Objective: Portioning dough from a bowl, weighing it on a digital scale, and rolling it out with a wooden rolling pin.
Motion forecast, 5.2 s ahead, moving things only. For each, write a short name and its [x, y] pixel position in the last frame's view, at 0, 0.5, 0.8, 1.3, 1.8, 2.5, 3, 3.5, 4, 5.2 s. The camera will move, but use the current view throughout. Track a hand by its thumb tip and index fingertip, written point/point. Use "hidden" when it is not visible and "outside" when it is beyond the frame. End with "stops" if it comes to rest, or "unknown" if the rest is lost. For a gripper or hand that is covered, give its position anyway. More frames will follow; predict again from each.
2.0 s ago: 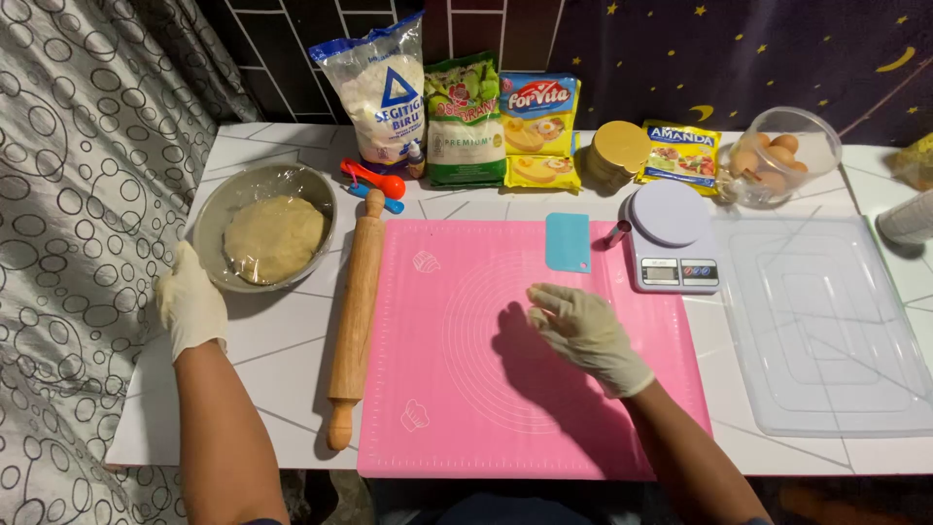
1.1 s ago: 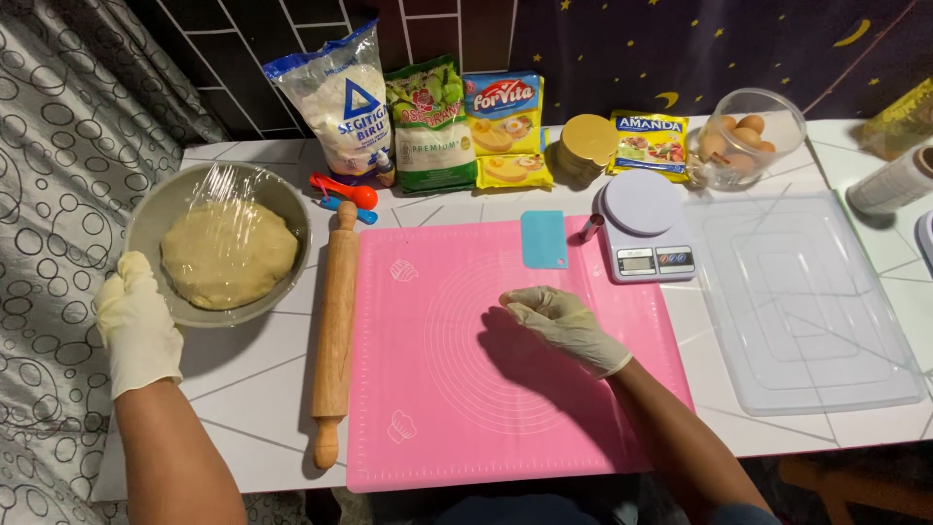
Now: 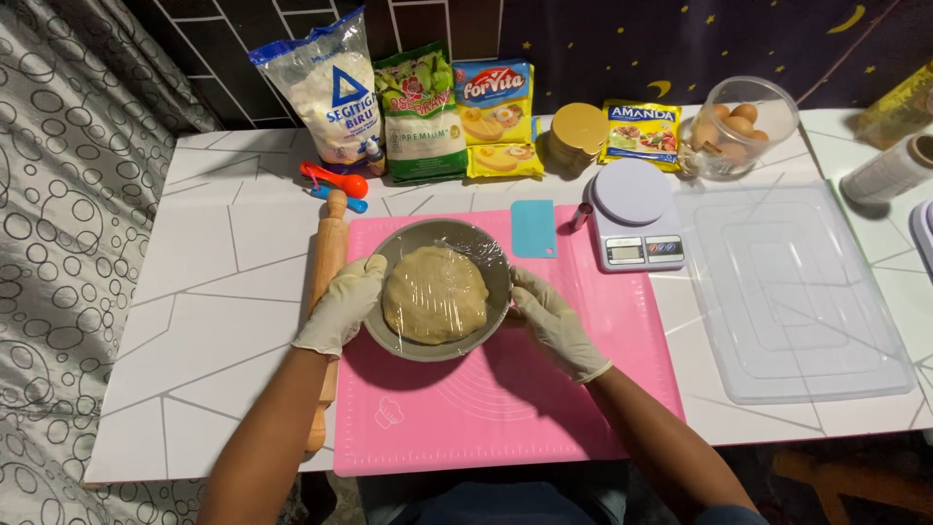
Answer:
blue plastic dough scraper: [534, 229] [534, 229] [534, 229] [534, 229] [534, 229] [530, 223] [492, 219] [486, 211] [495, 219] [459, 212]
left hand: [392, 252]/[382, 254] [390, 251]/[378, 236] [440, 247]/[417, 256] [439, 250]/[431, 257] [447, 253]/[431, 249] [413, 239]/[403, 228] [416, 239]/[404, 230] [414, 241]/[404, 234] [413, 232]/[405, 227] [405, 232]/[407, 233]
right hand: [505, 285]/[495, 262] [507, 285]/[504, 276] [499, 275]/[504, 260] [498, 289]/[506, 268] [495, 282]/[502, 263] [504, 249]/[546, 244] [489, 242]/[513, 226] [485, 239]/[517, 211] [477, 220]/[483, 214] [463, 232]/[463, 220]

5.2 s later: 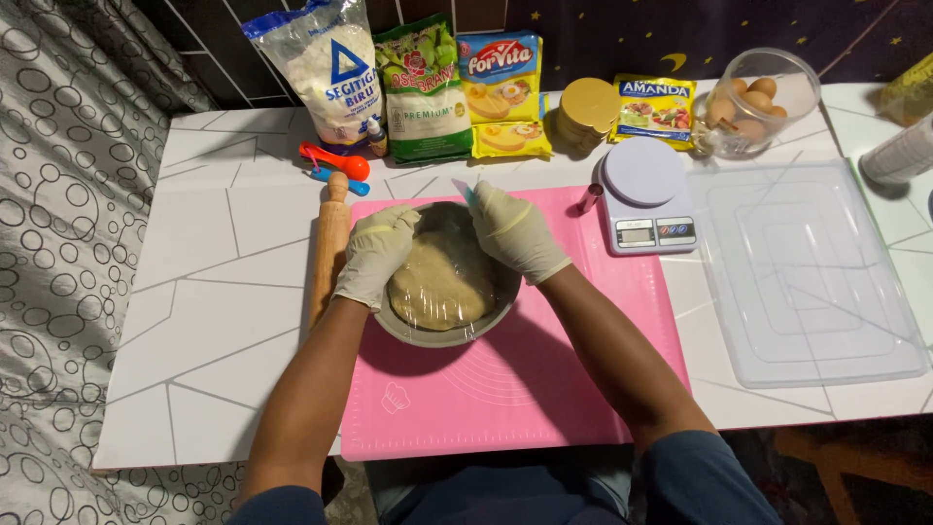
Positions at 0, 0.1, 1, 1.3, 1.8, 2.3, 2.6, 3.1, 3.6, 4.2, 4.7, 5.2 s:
clear plastic wrap: [443, 274] [442, 274] [458, 286] [461, 285] [459, 289] [458, 288] [460, 286] [461, 297] [446, 275] [446, 276] [449, 277] [456, 291]
blue plastic dough scraper: [466, 193] [467, 196] [510, 202] [501, 205] [506, 203] [497, 204] [500, 214] [564, 211] [525, 235] [523, 232] [522, 230] [514, 248]
left hand: [409, 214]/[412, 214] [410, 212]/[409, 214] [472, 243]/[470, 224] [465, 239]/[472, 213] [483, 249]/[470, 246] [472, 244]/[465, 242] [472, 236]/[468, 234] [527, 188]/[520, 204] [449, 214]/[431, 196] [447, 198]/[444, 212] [452, 200]/[443, 211] [481, 227]/[470, 208]
right hand: [471, 213]/[471, 201] [472, 217]/[473, 201] [502, 214]/[516, 194] [502, 220]/[510, 217] [502, 219]/[511, 205] [499, 209]/[507, 203] [502, 228]/[514, 226] [558, 212]/[576, 216] [525, 247]/[534, 241] [471, 226]/[473, 222] [526, 218]/[522, 214] [506, 240]/[512, 237]

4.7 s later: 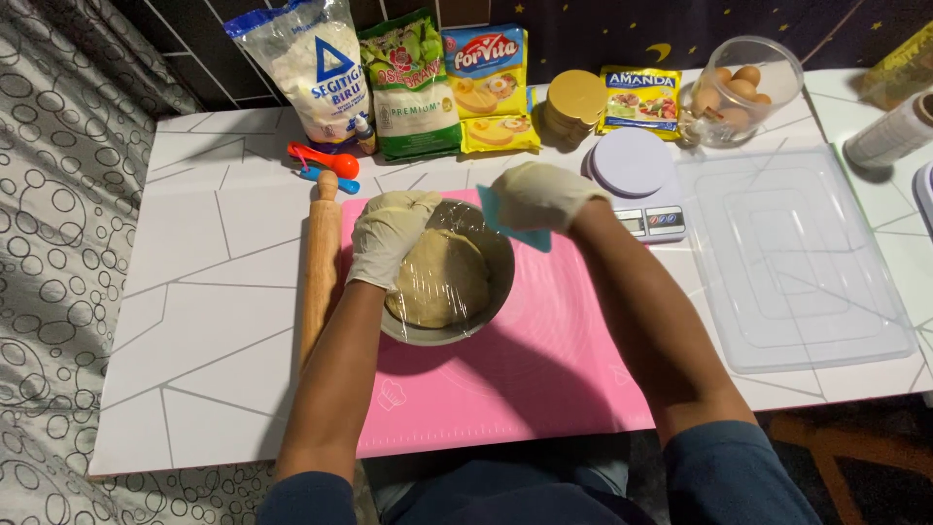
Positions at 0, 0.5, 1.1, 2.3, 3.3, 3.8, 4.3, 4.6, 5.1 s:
clear plastic wrap: [437, 271] [444, 284] [441, 284] [434, 273] [435, 276] [435, 272] [432, 277] [437, 292] [444, 294]
blue plastic dough scraper: [507, 222] [500, 239] [464, 212] [526, 214] stops
left hand: [437, 193]/[430, 206] [466, 220]/[455, 201] [449, 230]/[445, 215] [453, 211]/[437, 203] [440, 223]/[451, 227] [437, 233]/[445, 238] [431, 237]/[434, 243] [437, 245]/[437, 251] [456, 253]/[451, 260]
right hand: [512, 210]/[508, 206] [493, 232]/[500, 230] [483, 221]/[482, 223] [465, 236]/[462, 225] [469, 248]/[455, 222] [474, 265]/[472, 262] [483, 268]/[478, 261] [468, 273]/[469, 261] [470, 259]/[467, 256]

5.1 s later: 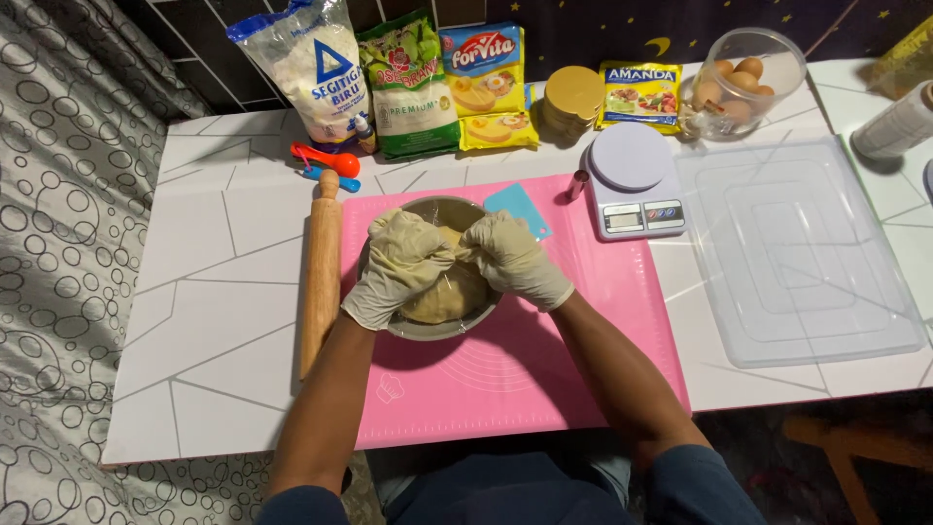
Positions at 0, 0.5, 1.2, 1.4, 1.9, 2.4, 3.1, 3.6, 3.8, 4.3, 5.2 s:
clear plastic wrap: [443, 289] [444, 291] [456, 280] [458, 290] [459, 294] [436, 228] [438, 264] [423, 274] [418, 271] [440, 316] [411, 287]
blue plastic dough scraper: [518, 209] [518, 209] [511, 210] [511, 211] [508, 211] [503, 213] hidden hidden hidden [510, 227] [510, 227]
left hand: [453, 248]/[448, 255] [453, 249]/[443, 257] [457, 258]/[437, 267] [462, 259]/[438, 269] [499, 229]/[479, 239] [495, 248]/[478, 236] [508, 325]/[488, 341] [433, 368]/[401, 374] [430, 331]/[412, 343] [466, 239]/[452, 246] [397, 208]/[395, 212]
right hand: [468, 254]/[465, 251] [467, 264]/[473, 262] [513, 214]/[539, 208] [523, 232]/[534, 218] [525, 227]/[536, 219] [501, 232]/[512, 207] [477, 239]/[474, 236] [472, 251]/[458, 248] [470, 256]/[458, 252] [481, 270]/[483, 266] [483, 261]/[470, 252]

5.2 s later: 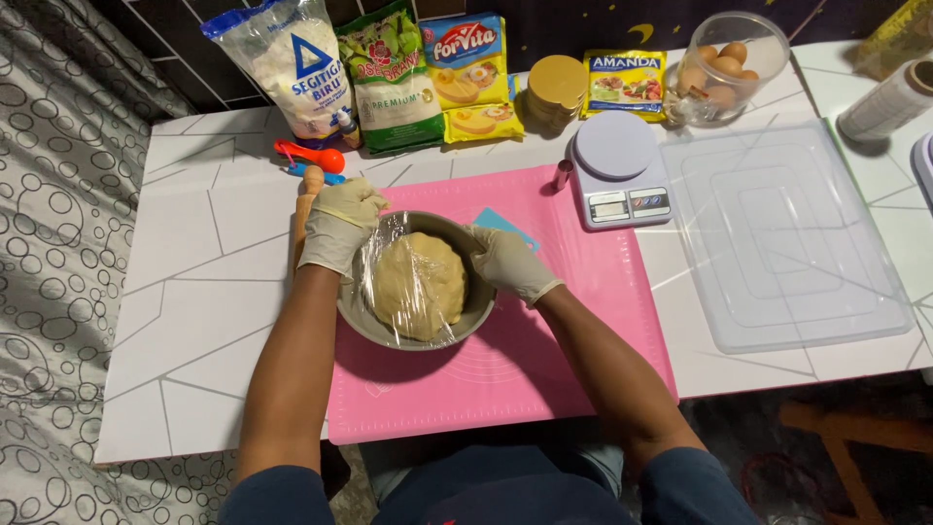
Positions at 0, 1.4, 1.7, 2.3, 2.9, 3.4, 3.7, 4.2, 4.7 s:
clear plastic wrap: [399, 283] [378, 258] [385, 247] [393, 314] [381, 298] [385, 297] [375, 257] [374, 258] [373, 264]
left hand: [383, 204]/[381, 209] [409, 350]/[378, 339] [425, 309]/[417, 305] [427, 228]/[399, 222] [385, 206]/[378, 218] [400, 254]/[404, 253] [413, 355]/[411, 350] [401, 354]/[395, 331] [408, 375]/[391, 354]
right hand: [469, 255]/[456, 247] [484, 267]/[481, 261] [478, 268]/[478, 261] [477, 257]/[471, 246] [478, 255]/[469, 237] [475, 252]/[464, 247] [475, 248]/[464, 244] [490, 256]/[479, 241] [486, 258]/[477, 244]

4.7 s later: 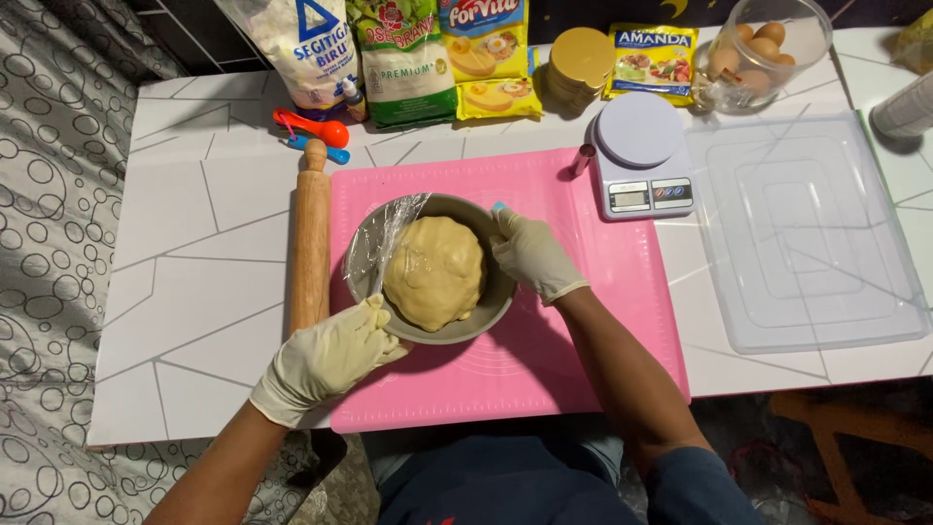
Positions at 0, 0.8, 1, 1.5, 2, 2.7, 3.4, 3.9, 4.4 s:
grey bowl of dough: [432, 268] [435, 276] [423, 284] [428, 291] stops
clear plastic wrap: [380, 251] [385, 258] [378, 257] [391, 222] [374, 293] stops
left hand: [415, 367]/[397, 345] [406, 380]/[374, 368] [404, 361]/[368, 356] [435, 252]/[421, 255] [97, 215]/[183, 168] [62, 291]/[188, 130] [264, 390]/[319, 169] [419, 244]/[369, 154] [289, 167]/[265, 147]
right hand: [497, 245]/[488, 230] [496, 254]/[479, 248] [485, 257]/[478, 251] [482, 254]/[477, 242] [420, 271]/[425, 226] [338, 435]/[320, 442] [322, 439]/[338, 426] [383, 323]/[382, 323] [316, 434]/[275, 418]

